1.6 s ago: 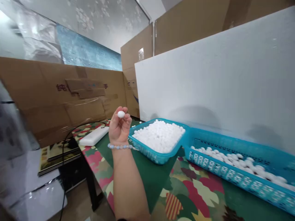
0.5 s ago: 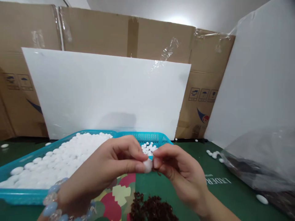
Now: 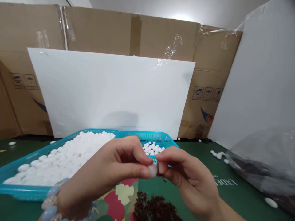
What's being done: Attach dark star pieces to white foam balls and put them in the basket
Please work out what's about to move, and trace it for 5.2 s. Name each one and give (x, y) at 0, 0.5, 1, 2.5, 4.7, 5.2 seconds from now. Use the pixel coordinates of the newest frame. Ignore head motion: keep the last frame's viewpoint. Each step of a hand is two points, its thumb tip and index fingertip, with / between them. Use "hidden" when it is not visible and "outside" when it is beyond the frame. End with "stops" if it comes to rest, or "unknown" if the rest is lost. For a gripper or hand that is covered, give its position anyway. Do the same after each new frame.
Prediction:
white foam ball: (153, 170) (155, 164) (159, 164) (160, 155) (179, 173) (170, 158)
dark star piece: (163, 178) (161, 169) hidden (168, 157) hidden (178, 158)
left hand: (153, 174)/(153, 175) (156, 165)/(148, 167) (159, 168)/(149, 175) (159, 161)/(168, 146) (175, 175)/(192, 196) (171, 164)/(177, 147)
right hand: (163, 167)/(153, 163) (161, 159)/(153, 157) (167, 155)/(162, 161) (172, 166)/(168, 151) (171, 186)/(179, 161) (177, 164)/(184, 180)

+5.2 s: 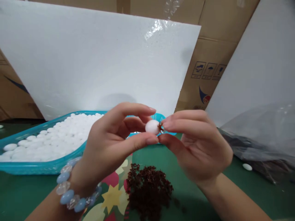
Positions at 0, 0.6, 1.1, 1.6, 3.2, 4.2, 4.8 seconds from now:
dark star piece: (161, 127) (157, 132) hidden hidden hidden hidden hidden
white foam ball: hidden hidden hidden hidden hidden (56, 110) (113, 125)
left hand: (155, 135)/(160, 113) (141, 135)/(153, 128) (147, 139)/(157, 134) (147, 131)/(142, 107) (50, 151)/(45, 146) (60, 112)/(53, 99) (116, 131)/(112, 123)

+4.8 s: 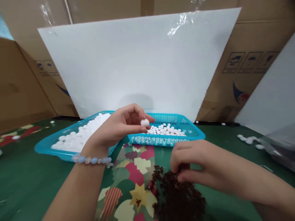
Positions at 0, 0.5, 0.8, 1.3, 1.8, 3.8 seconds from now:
white foam ball: (145, 123) (165, 124) (171, 126) (178, 123) (184, 130) (193, 142)
dark star piece: hidden hidden (186, 138) (193, 128) (197, 132) (197, 145)
left hand: (148, 129)/(144, 122) (164, 123)/(171, 114) (174, 135)/(178, 123) (180, 124)/(185, 117) (189, 129)/(192, 128) (201, 146)/(193, 154)
right hand: (176, 171)/(180, 181) (177, 151)/(186, 158) (186, 138)/(187, 143) (196, 132)/(199, 137) unknown

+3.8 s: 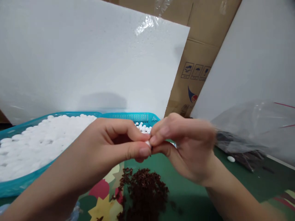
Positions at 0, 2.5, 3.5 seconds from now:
left hand: (154, 148)/(147, 158) (34, 159)/(37, 159) (43, 151)/(41, 147)
right hand: (151, 141)/(145, 149) outside (133, 166)/(130, 171)

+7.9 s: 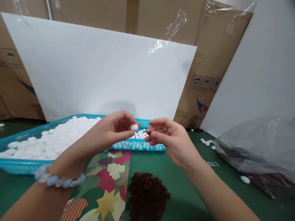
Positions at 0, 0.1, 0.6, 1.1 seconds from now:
white foam ball: (134, 128) (137, 128) (142, 127) (149, 131)
dark star piece: (149, 132) (151, 133) (158, 134) (156, 138)
left hand: (137, 131)/(136, 129) (139, 132)/(140, 130) (145, 130)/(145, 122) (148, 135)/(150, 129)
right hand: (149, 135)/(151, 126) (151, 134)/(153, 124) (158, 138)/(164, 121) (154, 143)/(164, 121)

